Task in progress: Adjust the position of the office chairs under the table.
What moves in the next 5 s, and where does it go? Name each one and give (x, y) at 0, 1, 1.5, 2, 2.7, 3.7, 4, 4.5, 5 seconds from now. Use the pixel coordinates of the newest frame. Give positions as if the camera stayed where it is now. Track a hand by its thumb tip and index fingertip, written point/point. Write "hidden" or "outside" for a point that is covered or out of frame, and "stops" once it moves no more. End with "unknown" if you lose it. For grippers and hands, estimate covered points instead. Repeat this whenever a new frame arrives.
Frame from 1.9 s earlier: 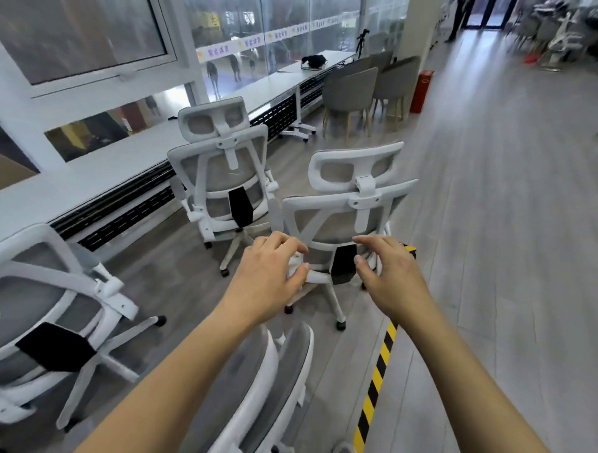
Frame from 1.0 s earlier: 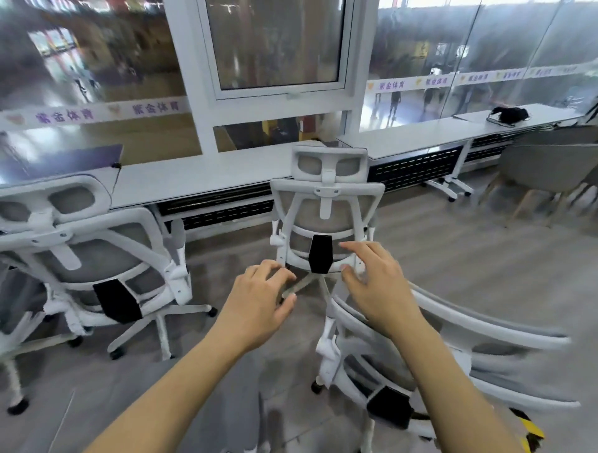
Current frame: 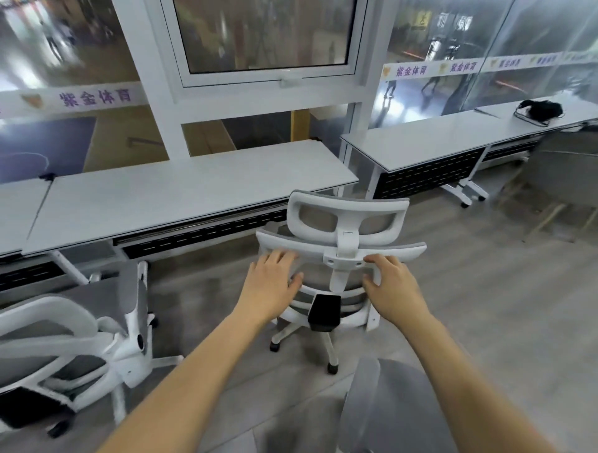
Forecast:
white office chair with grey mesh: (335, 276) (326, 282) (299, 275) (297, 271) (313, 259) (317, 260) (318, 259) (295, 260) (293, 265)
white office chair with grey mesh: (61, 360) (61, 360) (61, 360) (61, 360) outside outside outside outside outside
left hand: (299, 273)/(296, 255) (304, 265)/(293, 258) (271, 254)/(261, 248) (269, 248)/(258, 242) (83, 303)/(69, 282) (50, 326)/(25, 302) (47, 328)/(28, 300) (169, 321)/(165, 299) outside
right hand: (369, 277)/(366, 259) (372, 256)/(375, 241) (336, 244)/(340, 231) (332, 237)/(335, 224) (249, 254)/(246, 236) (247, 254)/(245, 247) (249, 257)/(247, 248) (277, 275)/(268, 257) (500, 402)/(472, 350)

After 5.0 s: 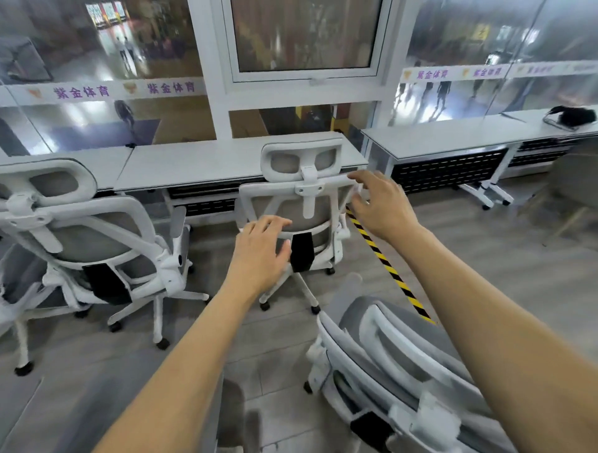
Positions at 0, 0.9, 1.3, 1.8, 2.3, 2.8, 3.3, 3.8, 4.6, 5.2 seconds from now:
white office chair with grey mesh: (402, 374) (433, 449) (429, 445) (408, 449) (410, 446) outside (347, 353) stops
white office chair with grey mesh: (121, 411) (121, 411) (121, 411) (121, 411) (121, 411) (121, 411) (121, 411) outside outside outside
left hand: (286, 243)/(288, 226) (367, 414)/(353, 382) outside/(361, 430) outside/(343, 452) outside/(346, 430) outside/(337, 442) outside outside outside outside
right hand: (356, 193)/(349, 175) outside (529, 450)/(519, 437) (487, 412)/(482, 392) (491, 404)/(484, 381) outside/(493, 427) outside outside outside outside

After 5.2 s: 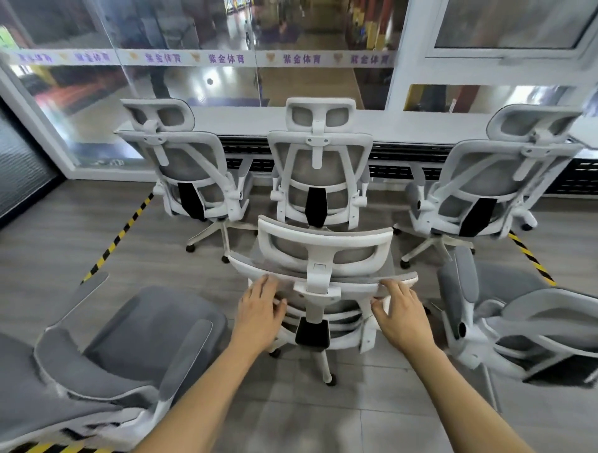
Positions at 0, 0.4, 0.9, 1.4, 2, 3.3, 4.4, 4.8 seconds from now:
white office chair with grey mesh: (318, 294) (320, 294) (320, 294) (320, 294) (320, 294) (320, 294) (333, 289) (327, 288)
white office chair with grey mesh: (98, 374) (98, 374) (75, 376) (84, 370) (84, 368) (99, 273) (83, 268) (79, 267)
left hand: (283, 301)/(277, 281) (192, 387)/(195, 371) outside outside outside outside (118, 262)/(126, 250) (114, 265)/(124, 252)
right hand: (374, 301)/(380, 286) (281, 363)/(283, 339) outside/(4, 452) outside outside (61, 253)/(91, 247) (249, 278)/(250, 264) (244, 275)/(246, 265)

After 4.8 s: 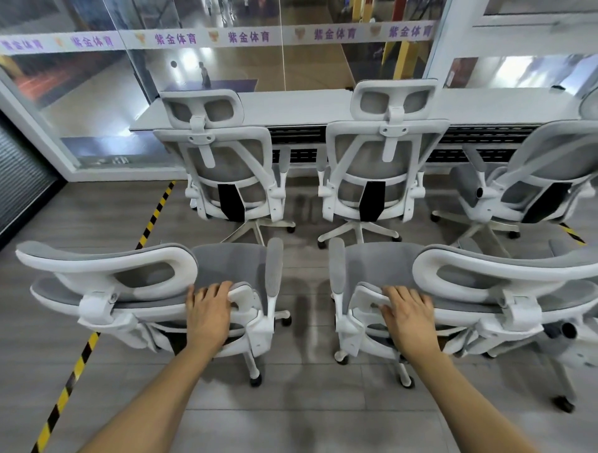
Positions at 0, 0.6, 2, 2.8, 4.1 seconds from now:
white office chair with grey mesh: (572, 336) (572, 336) (572, 336) outside outside
white office chair with grey mesh: (448, 304) (444, 306) (420, 300) (405, 307) (405, 307)
white office chair with grey mesh: (163, 304) (161, 304) (202, 322) stops
left hand: (221, 304)/(228, 286) (221, 307)/(227, 291) (537, 378)/(532, 365) outside outside
right hand: (386, 306)/(385, 294) (379, 308)/(379, 295) outside outside outside

